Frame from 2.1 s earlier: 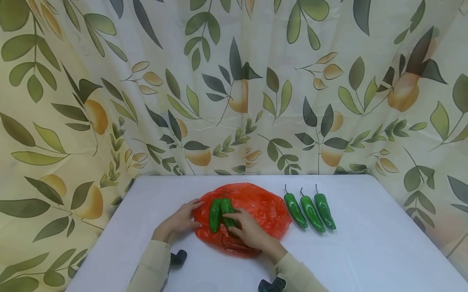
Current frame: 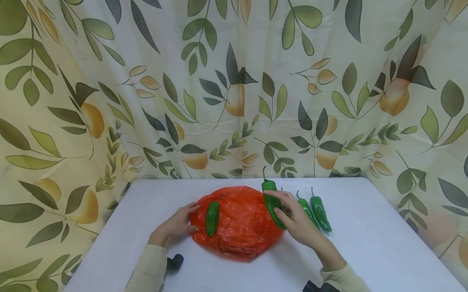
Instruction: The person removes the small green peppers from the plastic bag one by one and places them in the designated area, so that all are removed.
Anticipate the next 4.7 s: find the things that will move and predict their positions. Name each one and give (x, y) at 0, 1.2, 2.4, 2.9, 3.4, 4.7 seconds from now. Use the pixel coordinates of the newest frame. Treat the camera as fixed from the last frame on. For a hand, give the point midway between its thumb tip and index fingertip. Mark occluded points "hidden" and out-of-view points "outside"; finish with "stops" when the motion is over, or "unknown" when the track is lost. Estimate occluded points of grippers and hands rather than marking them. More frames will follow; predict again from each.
green pepper: (274, 204) (304, 190) (334, 204) (332, 212) stops
right hand: (277, 200) (310, 187) (340, 196) (338, 204) (337, 205) (324, 193)

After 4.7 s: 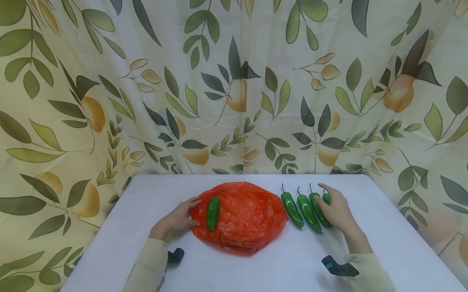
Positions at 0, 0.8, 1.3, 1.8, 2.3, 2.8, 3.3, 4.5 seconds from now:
green pepper: (213, 213) (213, 213) (213, 213) (213, 213) (213, 213) (213, 213) (213, 214) (220, 206)
right hand: (325, 190) (298, 195) (284, 201) (260, 201) (231, 210) (220, 214) (217, 217) (222, 213)

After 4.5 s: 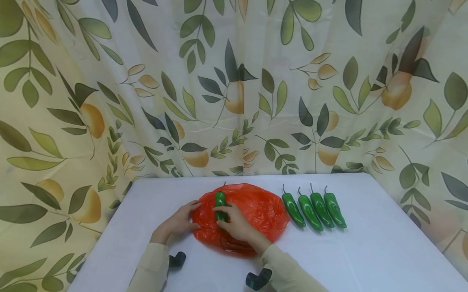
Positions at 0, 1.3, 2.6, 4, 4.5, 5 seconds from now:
green pepper: (221, 208) (240, 202) (264, 199) (315, 188) (333, 186) (343, 187)
right hand: (223, 215) (242, 207) (269, 197) (322, 184) (339, 181) (348, 184)

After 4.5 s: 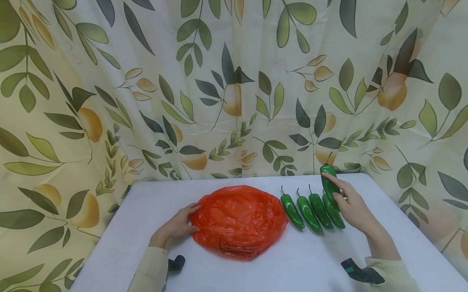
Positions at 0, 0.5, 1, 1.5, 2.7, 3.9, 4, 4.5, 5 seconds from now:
green pepper: (331, 187) (341, 188) (346, 189) (347, 190) (348, 207) stops
right hand: (337, 182) (346, 184) (350, 184) (355, 184) (356, 200) stops

